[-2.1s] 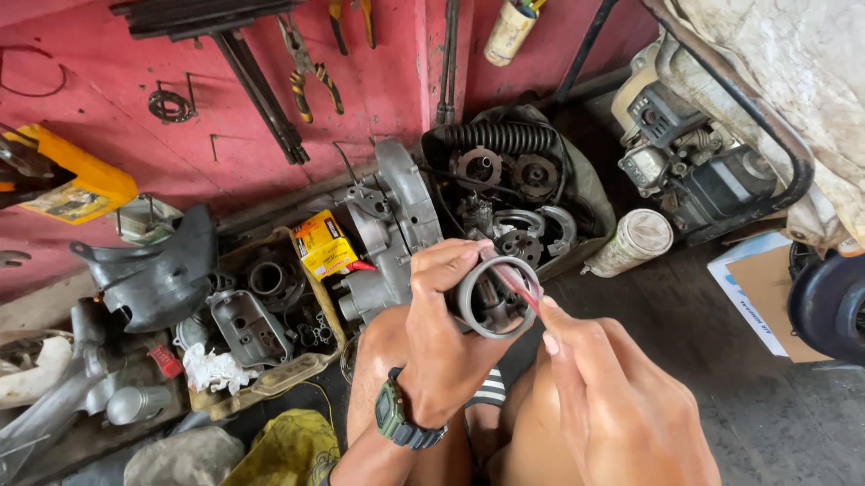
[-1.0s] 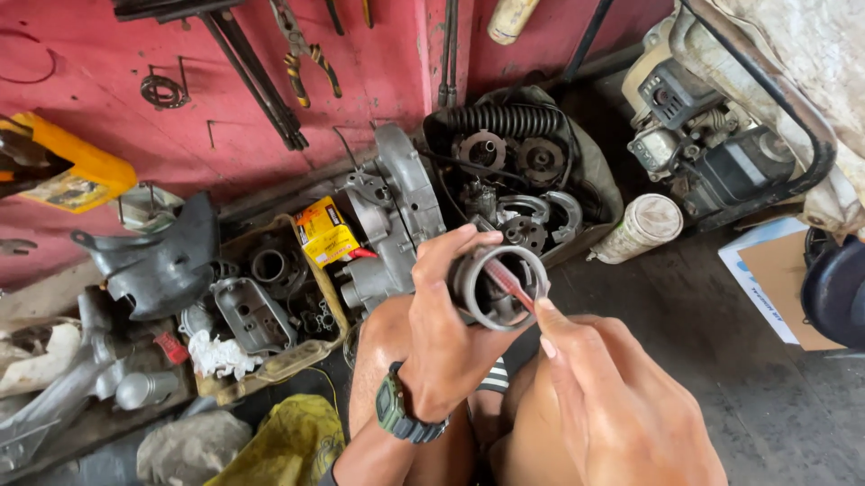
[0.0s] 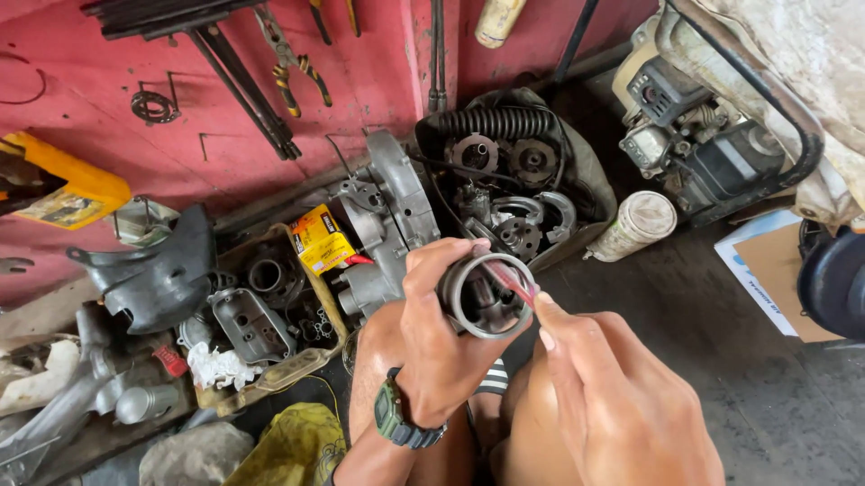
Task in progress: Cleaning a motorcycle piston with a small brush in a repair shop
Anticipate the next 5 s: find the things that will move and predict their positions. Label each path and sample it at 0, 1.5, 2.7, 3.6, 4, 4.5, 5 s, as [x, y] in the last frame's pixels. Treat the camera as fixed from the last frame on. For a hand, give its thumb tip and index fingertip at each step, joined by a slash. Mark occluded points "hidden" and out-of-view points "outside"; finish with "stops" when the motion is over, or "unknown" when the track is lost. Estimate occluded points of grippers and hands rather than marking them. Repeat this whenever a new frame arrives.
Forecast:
silver motorcycle piston: [488, 293] [485, 303] [520, 361] [521, 356] [516, 364] [514, 379] [516, 374]
small red-handled brush: [527, 298] [554, 312] [610, 321] [606, 318] [607, 321] [580, 339] [594, 330]
left hand: [529, 291]/[464, 253] [532, 317]/[473, 258] [530, 380]/[531, 318] [514, 379]/[526, 315] [534, 372]/[522, 327] [543, 394]/[529, 340] [538, 389]/[530, 328]
right hand: [565, 342]/[543, 299] [590, 321]/[568, 305] [541, 366]/[617, 325] [534, 361]/[625, 327] [545, 362]/[637, 332] [519, 387]/[601, 354] [521, 361]/[633, 354]

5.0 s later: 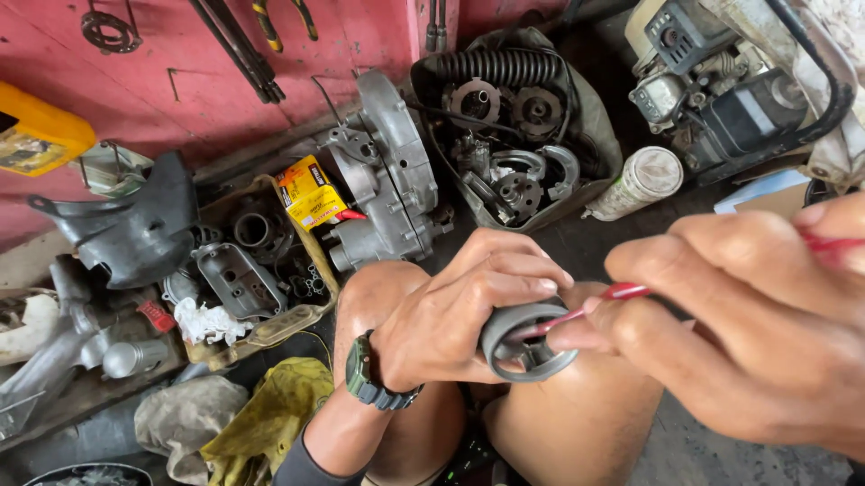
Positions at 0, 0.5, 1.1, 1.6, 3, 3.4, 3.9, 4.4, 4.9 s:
silver motorcycle piston: [527, 337] [531, 343] [530, 387] [519, 463] [442, 244] [421, 221] [391, 254] [412, 248] [422, 242]
small red-handled brush: [622, 292] [641, 296] [642, 347] [653, 414] [552, 263] [496, 237] [481, 246] [493, 288] [500, 266]
left hand: [550, 353]/[545, 289] [556, 350]/[560, 299] [559, 380]/[554, 338] outside/[547, 391] [356, 228]/[439, 201] [366, 209]/[398, 171] [337, 246]/[385, 201] [352, 225]/[416, 200] [364, 229]/[413, 197]
right hand: [538, 324]/[664, 318] [568, 347]/[666, 305] [556, 387]/[668, 367] [539, 460]/[680, 425] [567, 290]/[563, 257] [517, 256]/[521, 248] [503, 265]/[501, 246] [514, 293]/[516, 284] [525, 275]/[525, 265]

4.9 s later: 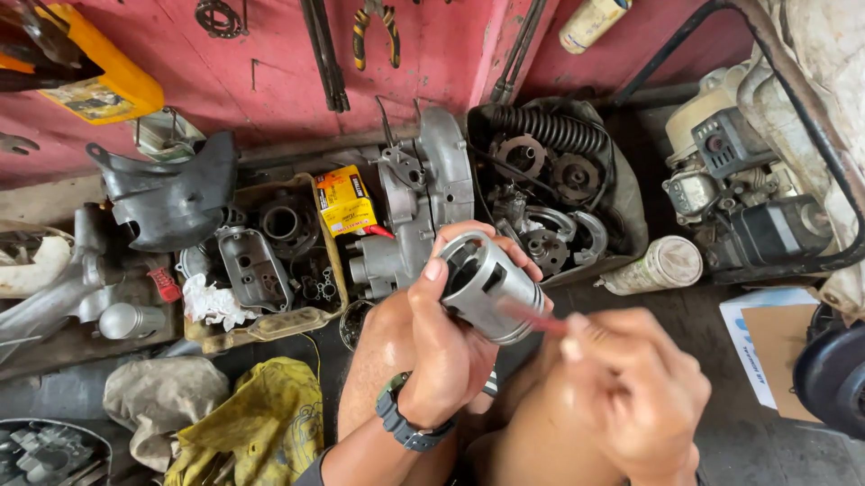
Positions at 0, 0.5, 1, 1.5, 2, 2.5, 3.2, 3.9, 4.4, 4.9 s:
silver motorcycle piston: [491, 286] [487, 283] [491, 287] [487, 289] [484, 282] [487, 290] [489, 292] [500, 298] [507, 305] [504, 306]
small red-handled brush: [553, 325] [532, 340] [546, 334] [541, 339] [536, 341] [552, 331] [541, 342] [544, 339] [538, 357] [555, 335]
left hand: [443, 262]/[488, 242] [434, 266]/[484, 239] [438, 271]/[488, 245] [436, 275]/[483, 247] [434, 273]/[479, 238] [437, 279]/[485, 243] [454, 283]/[491, 243] [470, 290]/[509, 251] [471, 290]/[516, 262] [467, 286]/[513, 262]
right hand: [576, 340]/[578, 330] [550, 350]/[552, 352] [568, 347]/[564, 346] [555, 349]/[561, 350] [553, 357]/[559, 352] [569, 349]/[573, 337] [556, 357]/[560, 342] [555, 354]/[562, 346] [549, 368]/[553, 355] [567, 355]/[571, 344]

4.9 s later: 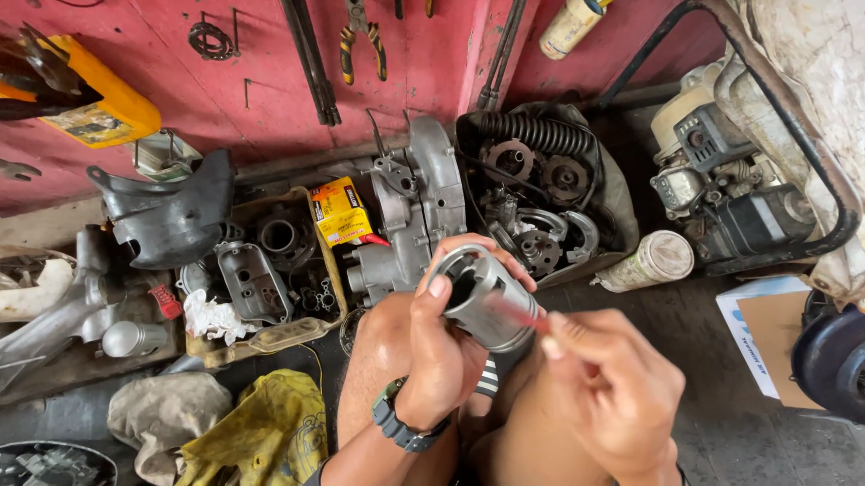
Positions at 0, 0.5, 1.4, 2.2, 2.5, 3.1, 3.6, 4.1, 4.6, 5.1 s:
silver motorcycle piston: [485, 297] [482, 310] [477, 314] [471, 331] [469, 328] [484, 326] [476, 326] [478, 317] [473, 315] [483, 315]
small red-handled brush: [538, 324] [544, 320] [539, 319] [526, 342] [516, 354] [530, 342] [526, 346] [521, 350] [530, 331] [544, 323]
left hand: [447, 279]/[493, 255] [438, 280]/[493, 272] [418, 272]/[496, 279] [415, 277]/[489, 297] [411, 278]/[485, 296] [430, 278]/[501, 294] [419, 283]/[492, 289] [421, 276]/[491, 283] [415, 277]/[482, 274] [429, 276]/[492, 274]
right hand: [550, 342]/[554, 332] [558, 338]/[562, 330] [557, 339]/[559, 331] [539, 363]/[541, 352] [528, 369]/[537, 358] [543, 362]/[549, 343] [536, 358]/[547, 346] [536, 364]/[538, 348] [544, 345]/[549, 334] [554, 337]/[560, 325]

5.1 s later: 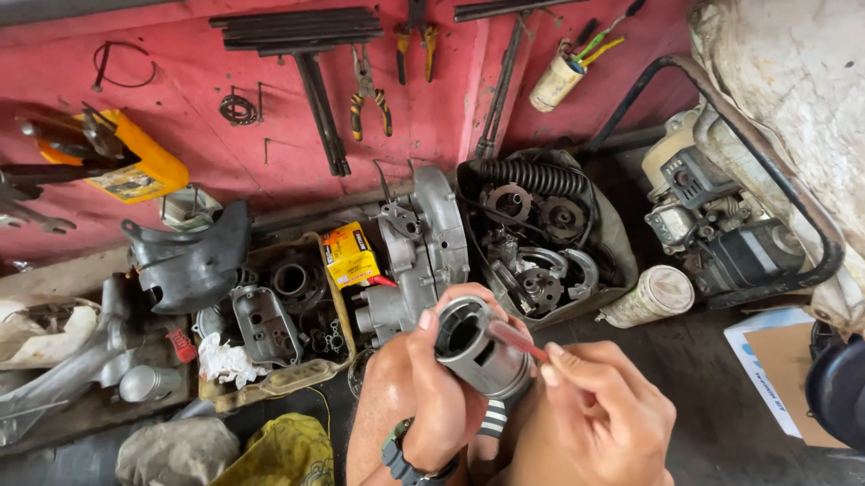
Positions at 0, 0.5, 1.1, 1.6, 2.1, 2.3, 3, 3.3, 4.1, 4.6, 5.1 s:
silver motorcycle piston: [482, 347] [482, 349] [479, 337] [481, 334] [464, 340] [460, 341] [456, 336] [452, 342] [479, 347] [484, 342] [489, 348]
small red-handled brush: [539, 354] [536, 355] [540, 355] [525, 369] [516, 379] [518, 380] [514, 375] [528, 356] [581, 321] [575, 323] [559, 343]
left hand: [431, 311]/[489, 308] [433, 316]/[489, 309] [428, 308]/[484, 296] [433, 305]/[483, 287] [410, 303]/[471, 291] [408, 302]/[472, 304] [404, 293]/[469, 299] [390, 302]/[462, 304] [437, 292]/[497, 301] [445, 291]/[501, 304] [457, 294]/[510, 312]
right hand: [549, 366]/[555, 355] [546, 368]/[551, 360] [551, 369]/[556, 359] [536, 381]/[540, 371] [532, 389]/[533, 379] [536, 390]/[536, 381] [529, 386]/[532, 377] [543, 369]/[543, 363] [558, 324]/[578, 325] [525, 362]/[566, 331] [519, 400]/[557, 342]

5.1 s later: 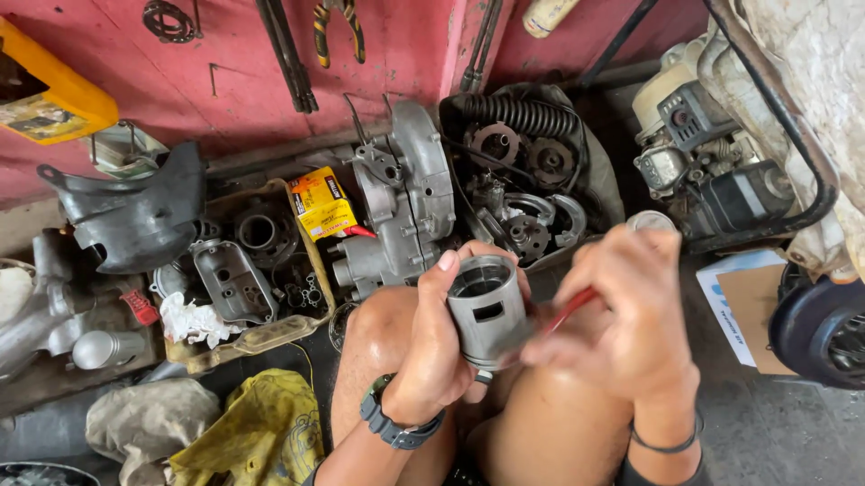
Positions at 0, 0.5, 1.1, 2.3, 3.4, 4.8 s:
small red-handled brush: [570, 305] [573, 324] [595, 293] [603, 300] [575, 333] [574, 331]
right hand: [528, 369]/[565, 302] [527, 377]/[566, 317] [553, 328]/[596, 291] [551, 351]/[595, 299] [533, 394]/[569, 324] [521, 386]/[571, 328]

